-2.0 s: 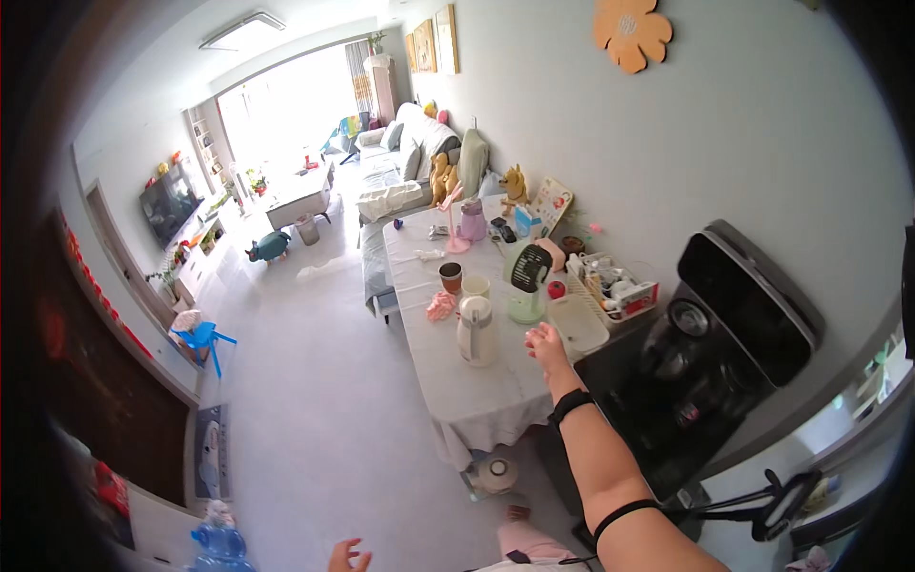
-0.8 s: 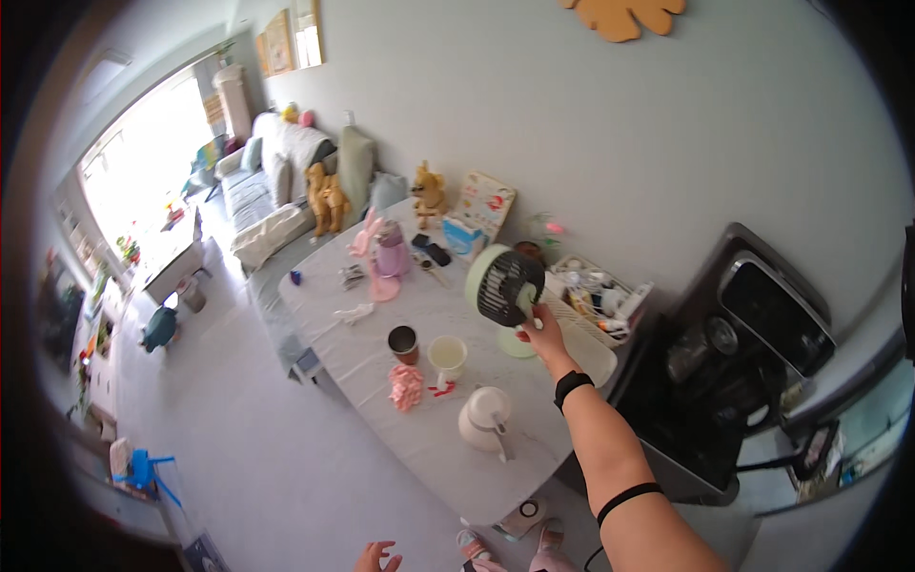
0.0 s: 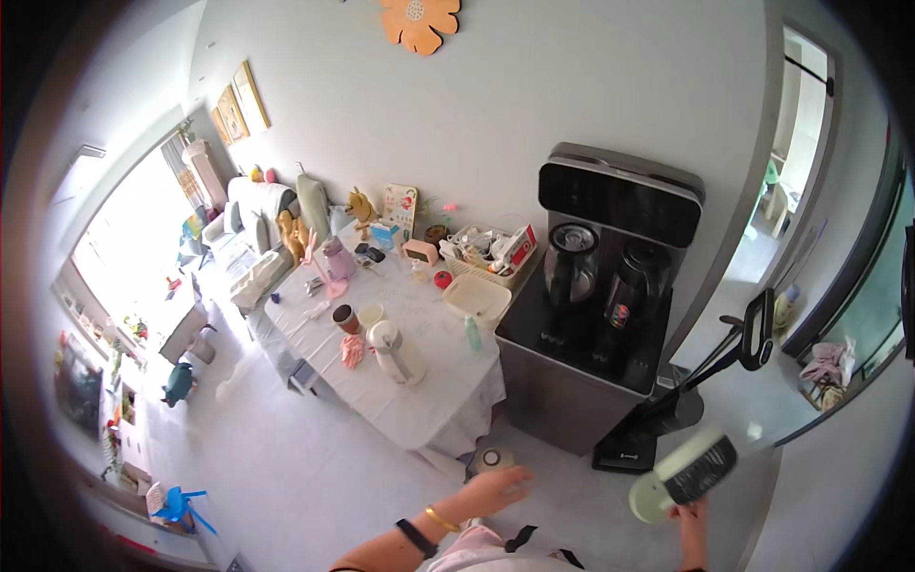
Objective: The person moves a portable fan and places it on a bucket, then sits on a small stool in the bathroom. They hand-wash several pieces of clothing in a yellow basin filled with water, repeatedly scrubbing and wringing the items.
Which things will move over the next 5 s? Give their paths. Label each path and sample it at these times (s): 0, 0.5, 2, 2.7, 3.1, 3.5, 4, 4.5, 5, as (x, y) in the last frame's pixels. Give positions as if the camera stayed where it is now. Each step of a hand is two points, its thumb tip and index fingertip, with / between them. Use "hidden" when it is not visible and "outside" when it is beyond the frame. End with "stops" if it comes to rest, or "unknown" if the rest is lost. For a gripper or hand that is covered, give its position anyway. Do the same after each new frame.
green portable fan: (689, 473) (780, 533) (607, 466) (537, 402) (530, 447) (517, 499) outside outside outside
crumpled white tissue: (317, 309) (317, 309) (317, 309) (317, 309) (317, 309) (323, 334) (404, 483) (602, 545) (793, 499)
left hand: (528, 493)/(532, 478) (656, 514)/(658, 501) (410, 494)/(397, 481) (331, 358)/(320, 359) (334, 340)/(327, 330) (324, 350)/(321, 349) (409, 475)/(412, 470) (601, 534)/(605, 523) (779, 493)/(784, 495)
right hand: (676, 497)/(686, 485) (755, 548)/(763, 540) (614, 473)/(617, 451) (553, 409)/(560, 395) (539, 466)/(558, 461) (520, 517)/(543, 513) outside outside outside

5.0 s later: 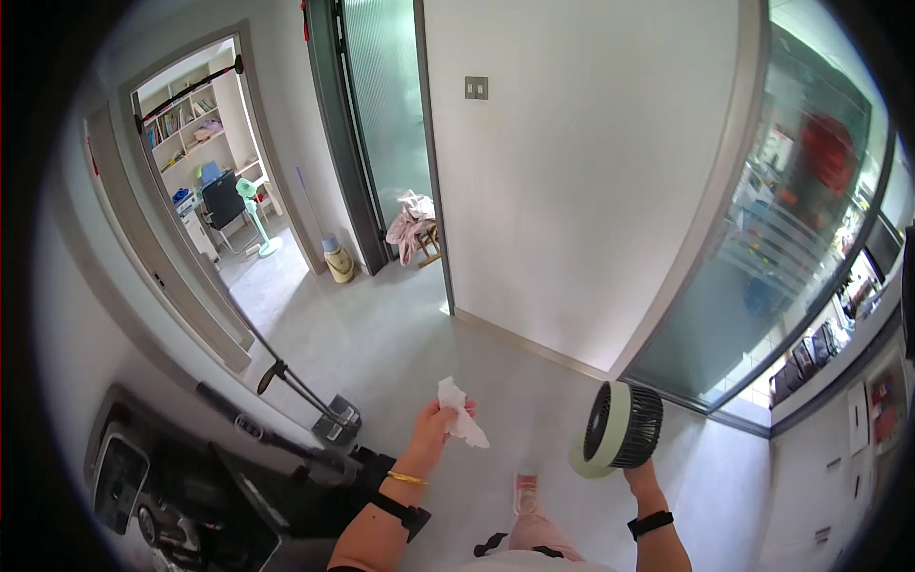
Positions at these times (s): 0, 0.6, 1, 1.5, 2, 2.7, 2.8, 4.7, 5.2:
green portable fan: (620, 428) (424, 263) (386, 228) (359, 196) (403, 171) (471, 155) (475, 155) (487, 199) (476, 227)
crumpled white tissue: (459, 413) (380, 278) hidden hidden hidden hidden hidden hidden (480, 213)
left hand: (455, 411)/(464, 399) (394, 288)/(392, 292) (373, 240)/(374, 234) (354, 196)/(360, 196) (399, 176)/(404, 176) (468, 152)/(472, 155) (472, 153)/(475, 156) (482, 195)/(484, 198) (474, 222)/(475, 226)
right hand: (619, 447)/(620, 431) (430, 271)/(425, 262) (390, 230)/(385, 225) (366, 194)/(364, 191) (402, 172)/(408, 170) (471, 155)/(477, 152) (475, 155)/(481, 152) (524, 222)/(525, 225) (545, 263)/(539, 270)

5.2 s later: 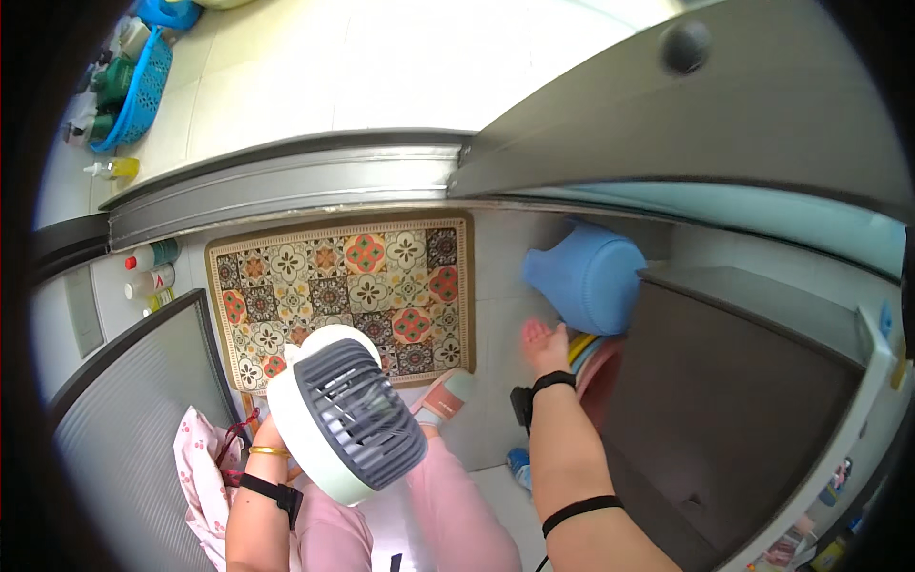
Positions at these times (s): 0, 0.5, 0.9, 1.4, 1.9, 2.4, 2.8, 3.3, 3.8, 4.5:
green portable fan: (346, 416) (358, 441) (384, 439) (601, 371) (629, 363) (619, 359) stops
crumpled white tissue: (295, 352) (323, 358) (345, 357) (524, 325) (562, 322) (554, 313) (556, 321) (552, 320) (555, 330) (555, 330)
blue bucket-like plastic stool: (589, 277) (585, 281) (536, 299) stops
left hand: (307, 384)/(316, 375) (328, 371)/(337, 363) (365, 370)/(366, 357) (524, 336)/(513, 317) (571, 344)/(543, 316) (549, 361)/(546, 331) (546, 365)/(558, 336) (547, 374)/(559, 346) (471, 459)/(478, 436) (440, 480)/(435, 444)
right hand: (564, 322)/(542, 323) (548, 309)/(554, 299) (459, 339)/(449, 331) (675, 371)/(640, 350) (643, 385)/(685, 346) (623, 388)/(676, 349) (622, 387)/(674, 349) (622, 386)/(675, 349) (612, 386)/(670, 345) (517, 371)/(543, 343)

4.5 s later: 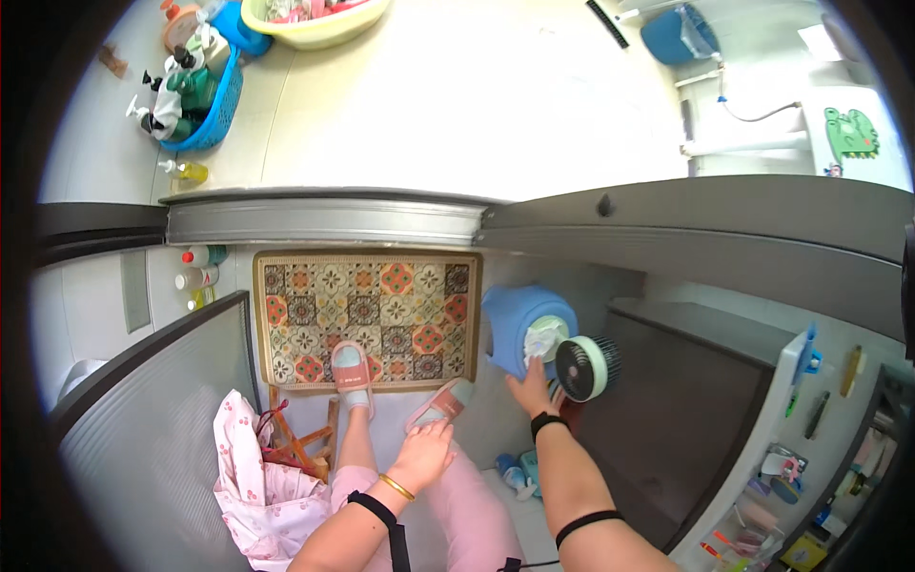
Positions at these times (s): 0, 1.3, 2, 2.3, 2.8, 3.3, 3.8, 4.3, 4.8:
small blue cloth: (805, 355) (805, 355) (805, 355) (805, 355) (805, 355) (805, 355) (810, 358) (487, 443) (519, 339)
left hand: (451, 454)/(448, 426) (438, 458)/(434, 431) (362, 491)/(350, 462) (302, 505)/(298, 474) (359, 521)/(351, 470) (455, 558)/(449, 525) (475, 552)/(467, 522) (377, 540)/(369, 515) (381, 513)/(377, 499)
right hand: (508, 378)/(529, 358) (509, 363)/(532, 344) (438, 423)/(442, 404) (519, 454)/(518, 435) (655, 490)/(656, 480) (763, 353)/(777, 338) (797, 389)/(794, 389) (494, 454)/(492, 445) (521, 364)/(524, 366)

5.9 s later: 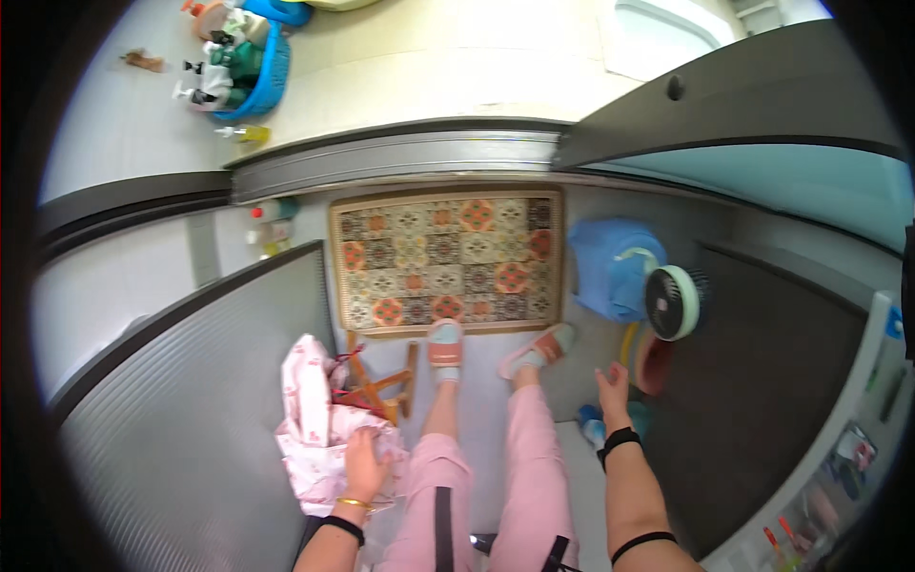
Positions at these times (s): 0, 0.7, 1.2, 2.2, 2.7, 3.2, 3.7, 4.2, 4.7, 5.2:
pink cherry-print garment: (329, 432) (329, 432) (329, 432) (329, 432) (329, 432) (337, 432) (312, 531) (319, 488) (331, 539) outside
left hand: (390, 454)/(379, 430) (568, 391)/(572, 347) (629, 321)/(636, 295) (621, 315)/(630, 293) (460, 421)/(449, 380) (356, 453)/(317, 425) (312, 543)/(320, 515) (296, 519)/(292, 511) outside outside
right hand: (598, 373)/(615, 364) (670, 321)/(715, 293) (672, 327)/(716, 296) (700, 325)/(715, 288) (737, 325)/(748, 311) (564, 388)/(565, 381) (446, 470)/(449, 419) (379, 535)/(356, 475) (486, 457)/(482, 416) (514, 462)/(505, 406)

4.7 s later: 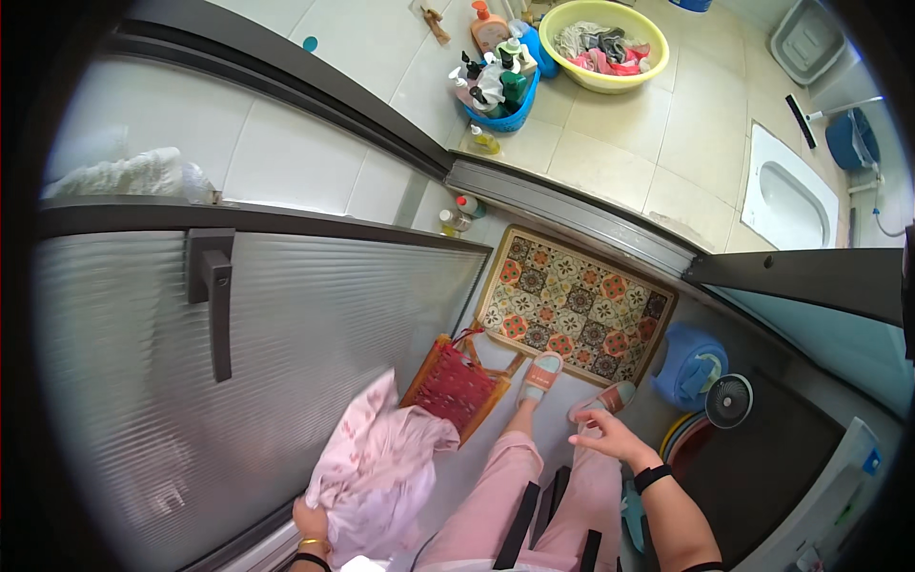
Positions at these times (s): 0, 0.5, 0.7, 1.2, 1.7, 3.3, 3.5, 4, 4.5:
pink cherry-print garment: (375, 472) (361, 481) (405, 390) (530, 251) (424, 101) (488, 134) stops
wooden folding stool with red seat: (456, 388) (456, 388) hidden hidden hidden (451, 396) (457, 404) (457, 433) (504, 410)
left hand: (314, 503)/(308, 497) (288, 535)/(271, 510) (268, 509)/(256, 465) (398, 311)/(432, 287) (391, 101)/(414, 92) (516, 393)/(496, 387) (515, 418)/(502, 411) (497, 446)/(490, 445) (527, 398)/(517, 404)
right hand: (572, 443)/(577, 418) (595, 449)/(602, 412) (597, 424)/(618, 354) (573, 253)/(564, 220) (454, 65)/(456, 34) (657, 190)/(651, 197) (645, 172)/(641, 181) (626, 149)/(623, 158) (654, 82)/(651, 96)

